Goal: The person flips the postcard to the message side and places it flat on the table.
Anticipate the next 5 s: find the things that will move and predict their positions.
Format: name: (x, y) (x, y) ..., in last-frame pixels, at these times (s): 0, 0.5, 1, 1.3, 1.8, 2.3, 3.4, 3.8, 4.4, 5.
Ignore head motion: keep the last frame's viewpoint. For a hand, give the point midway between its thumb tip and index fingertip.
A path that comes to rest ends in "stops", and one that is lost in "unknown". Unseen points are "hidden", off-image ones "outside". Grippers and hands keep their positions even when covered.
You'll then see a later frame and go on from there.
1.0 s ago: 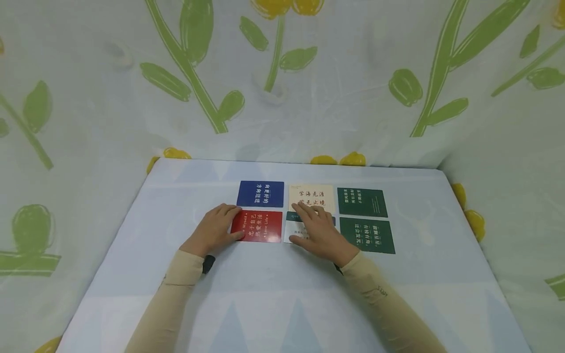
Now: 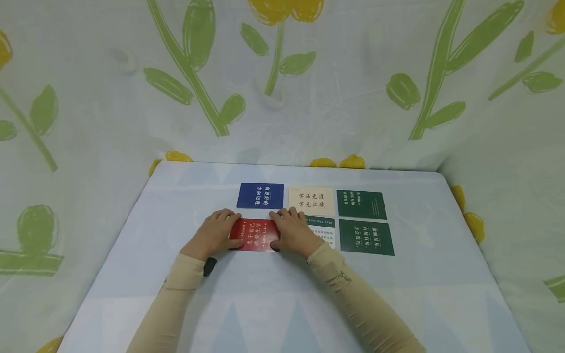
red postcard with white back: (255, 234) (254, 235) (254, 236) (251, 240) (253, 246) (254, 246) (257, 231) stops
left hand: (238, 230) (240, 230) (237, 229) (231, 233) (231, 239) (230, 244) (235, 244) (237, 239) stops
right hand: (268, 231) (270, 230) (272, 230) (270, 235) (270, 242) (272, 244) (275, 244) (275, 240) (274, 240) (289, 236)

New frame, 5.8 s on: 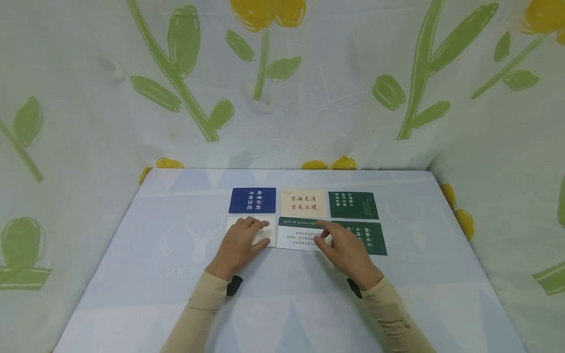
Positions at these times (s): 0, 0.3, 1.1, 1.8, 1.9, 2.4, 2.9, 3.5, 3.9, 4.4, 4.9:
left hand: (267, 234) (279, 229) (284, 224) (284, 224) (283, 224) (284, 224) (284, 221) (284, 225) (283, 227) (284, 230) (285, 232)
right hand: (315, 233) (321, 234) (323, 229) (318, 230) (317, 230) (317, 230) (318, 228) (324, 224) (324, 230) (326, 235) (327, 234)

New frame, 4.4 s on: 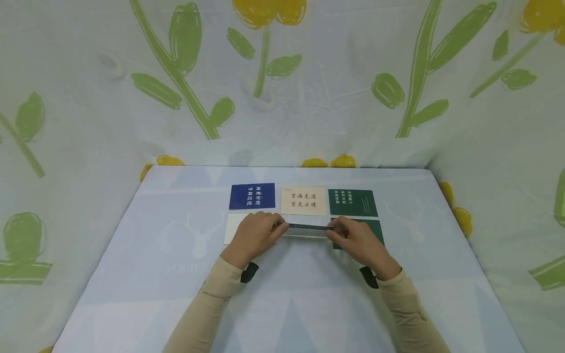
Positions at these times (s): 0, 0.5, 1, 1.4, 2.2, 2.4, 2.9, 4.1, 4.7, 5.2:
left hand: (284, 227) (285, 229) (285, 235) (287, 239) (288, 241) (288, 241) (288, 237) (285, 240) (282, 238) (294, 233)
right hand: (325, 232) (327, 231) (326, 237) (326, 241) (324, 243) (324, 242) (323, 239) (320, 244) (326, 245) (348, 244)

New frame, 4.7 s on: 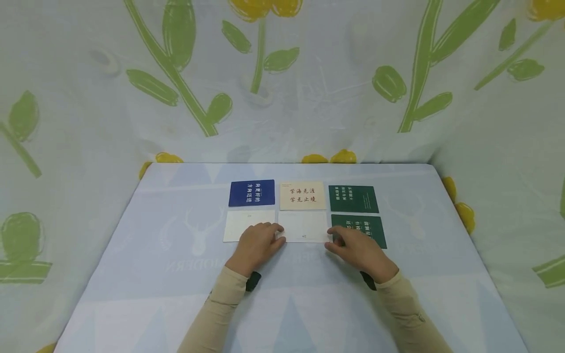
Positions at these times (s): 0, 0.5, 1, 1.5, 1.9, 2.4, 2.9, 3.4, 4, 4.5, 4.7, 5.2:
left hand: (281, 236) (293, 231) (317, 229) (332, 226) (337, 226) (337, 227) (336, 227) (337, 227) (336, 221) (337, 219) (338, 221) (342, 224)
right hand: (326, 242) (348, 241) (368, 244) (378, 243) (383, 242) (384, 235) (378, 230) (378, 232) (380, 230) (384, 231) (386, 233) (387, 235)

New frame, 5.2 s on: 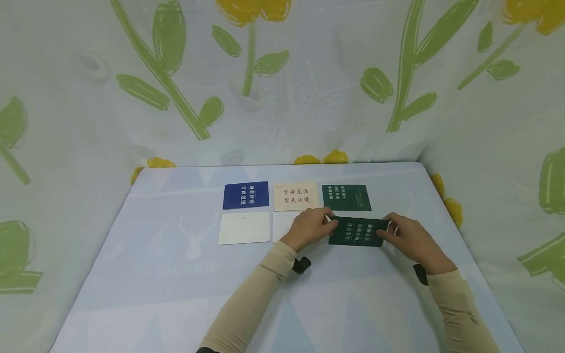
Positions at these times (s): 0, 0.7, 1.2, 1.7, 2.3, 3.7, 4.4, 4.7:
left hand: (335, 223) (338, 222) (338, 227) (338, 235) (335, 240) (334, 238) (327, 235) (315, 233)
right hand: (380, 231) (381, 227) (379, 228) (378, 237) (373, 241) (371, 239) (371, 237) (371, 230)

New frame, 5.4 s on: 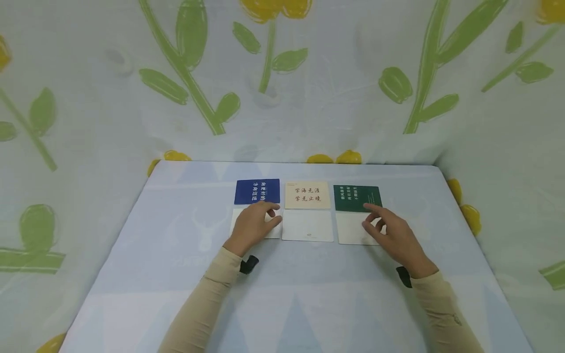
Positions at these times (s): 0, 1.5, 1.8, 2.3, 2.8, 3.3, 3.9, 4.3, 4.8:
left hand: (279, 214) (242, 190) (243, 190) (243, 190) (243, 191) (243, 190) (243, 190) (242, 188) (238, 183)
right hand: (364, 217) (300, 203) (290, 199) (280, 194) (276, 185) (270, 187) (270, 187) (269, 184) (271, 179)

